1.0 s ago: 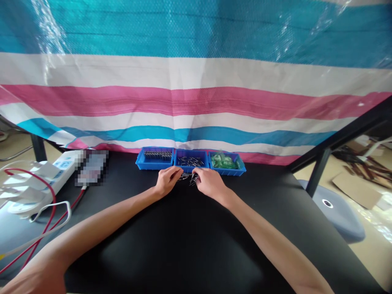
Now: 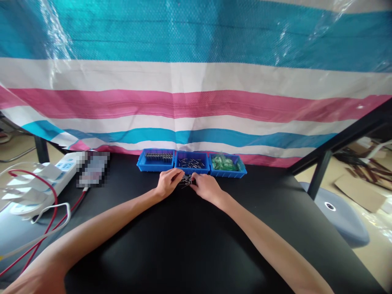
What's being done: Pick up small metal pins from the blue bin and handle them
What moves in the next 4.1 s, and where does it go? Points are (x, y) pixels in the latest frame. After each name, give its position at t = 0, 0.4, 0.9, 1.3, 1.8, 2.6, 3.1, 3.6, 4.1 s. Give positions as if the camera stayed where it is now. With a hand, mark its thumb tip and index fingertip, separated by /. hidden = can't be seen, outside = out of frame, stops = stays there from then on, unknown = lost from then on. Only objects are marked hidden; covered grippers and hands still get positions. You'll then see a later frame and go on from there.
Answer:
right hand: (192, 185)/(193, 180) (192, 184)/(194, 183) (195, 184)/(196, 183) (195, 178)/(195, 177) (193, 174)/(190, 177) (191, 176)/(189, 177) stops

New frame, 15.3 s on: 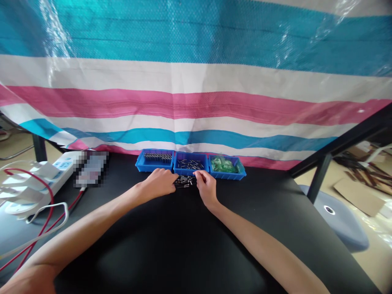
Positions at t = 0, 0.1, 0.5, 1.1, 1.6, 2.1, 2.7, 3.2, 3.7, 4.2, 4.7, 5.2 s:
small metal pin: (194, 173) (193, 174) (191, 174) (189, 178) stops
left hand: (172, 184)/(171, 183) (178, 182)/(178, 181) (185, 177)/(188, 174) (185, 180)/(185, 178) (181, 175)/(186, 172) stops
right hand: (198, 173)/(193, 174) (197, 174)/(192, 175) (194, 174)/(191, 178) (191, 177)/(189, 181) (191, 177)/(189, 182) (192, 178)/(190, 177) (190, 180)/(187, 178) (187, 181)/(185, 183) (190, 179)/(188, 180) (190, 179)/(186, 179) stops

